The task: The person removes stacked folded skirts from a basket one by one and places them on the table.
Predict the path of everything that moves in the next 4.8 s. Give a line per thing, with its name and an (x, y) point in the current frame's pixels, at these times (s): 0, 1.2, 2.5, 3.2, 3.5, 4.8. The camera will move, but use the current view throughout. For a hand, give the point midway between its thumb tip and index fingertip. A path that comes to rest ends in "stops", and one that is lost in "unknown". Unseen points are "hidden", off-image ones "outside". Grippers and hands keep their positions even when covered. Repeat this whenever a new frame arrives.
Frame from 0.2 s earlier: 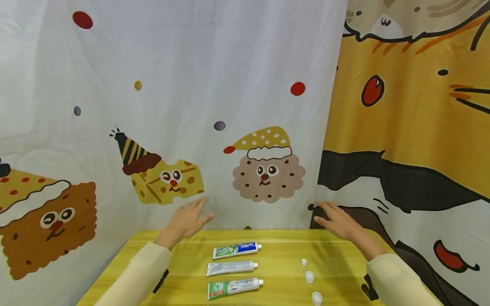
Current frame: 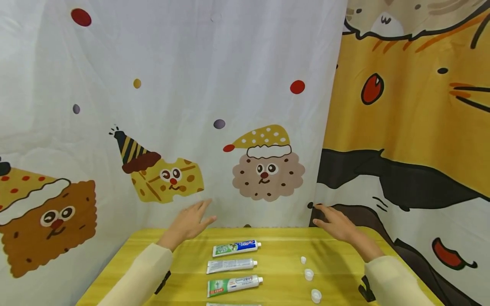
blue and green toothpaste tube: (236, 248) (236, 248) (238, 247) (238, 246) (238, 246) (240, 236)
small white toothpaste cap: (303, 259) (303, 259) (303, 259) (303, 257) (303, 255) (300, 245)
left hand: (214, 210) (228, 235) (239, 248) (241, 249) (241, 248) (242, 238)
right hand: (315, 215) (305, 245) (301, 262) (304, 260) (304, 256) (300, 247)

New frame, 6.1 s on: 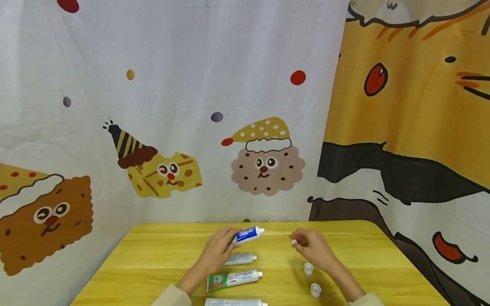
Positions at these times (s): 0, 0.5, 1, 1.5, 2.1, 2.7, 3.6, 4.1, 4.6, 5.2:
blue and green toothpaste tube: (242, 237) (245, 240) (249, 240) (252, 240) (254, 240) stops
small white toothpaste cap: (294, 242) (293, 241) (290, 239) (290, 234) (285, 231) (281, 234) (281, 236) stops
left hand: (243, 238) (246, 241) (250, 241) (253, 241) (256, 241) (256, 242) (256, 244) stops
right hand: (293, 243) (291, 242) (288, 238) (288, 232) (287, 231) (281, 234) (279, 237) (279, 236) (282, 240) (288, 233)

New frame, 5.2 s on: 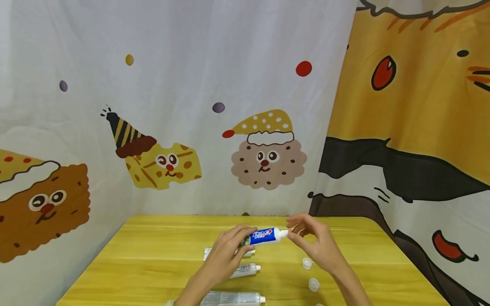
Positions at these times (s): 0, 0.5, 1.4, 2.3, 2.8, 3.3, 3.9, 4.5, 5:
right hand: (289, 228) (287, 236) (287, 236) (288, 234) (290, 234) (291, 234) (288, 236) stops

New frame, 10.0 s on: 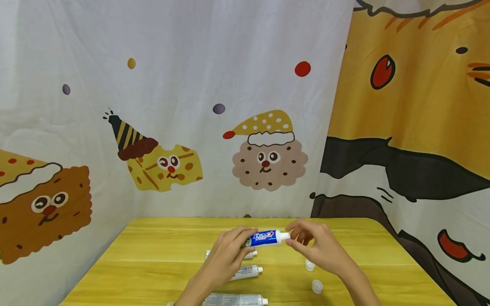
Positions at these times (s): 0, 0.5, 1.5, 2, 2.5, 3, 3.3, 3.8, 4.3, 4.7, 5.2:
blue and green toothpaste tube: (256, 239) (257, 239) (257, 238) (256, 239) (257, 239) (258, 240) (258, 240) (253, 234) (242, 226) (240, 228) (239, 232)
small white toothpaste cap: (286, 235) (285, 236) (285, 236) (286, 236) (286, 237) (286, 238) (287, 239) (280, 230) (266, 220) (261, 223) (259, 231)
left hand: (259, 241) (259, 241) (259, 241) (259, 241) (259, 242) (260, 243) (259, 242) (254, 237) (244, 227) (241, 229) (240, 234)

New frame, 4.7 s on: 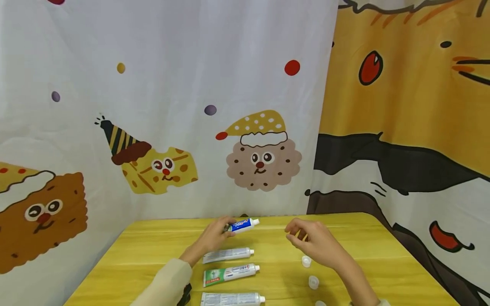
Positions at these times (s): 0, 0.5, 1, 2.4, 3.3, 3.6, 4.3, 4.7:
small white toothpaste cap: (256, 222) (255, 230) stops
silver-white toothpaste tube: (228, 255) (228, 255) (228, 255) (228, 255) (229, 249) (229, 245) (234, 232) (236, 228)
wide white toothpaste cap: (306, 261) (306, 261) (306, 261) (306, 261) (305, 258) (305, 256) (299, 239) (296, 234)
left hand: (237, 229) (236, 234) (235, 237) (238, 252) (237, 257) (238, 251) (244, 237) (248, 235)
right hand: (287, 238) (287, 239) (287, 239) (296, 257) (305, 263) (303, 260) (297, 245) (293, 237)

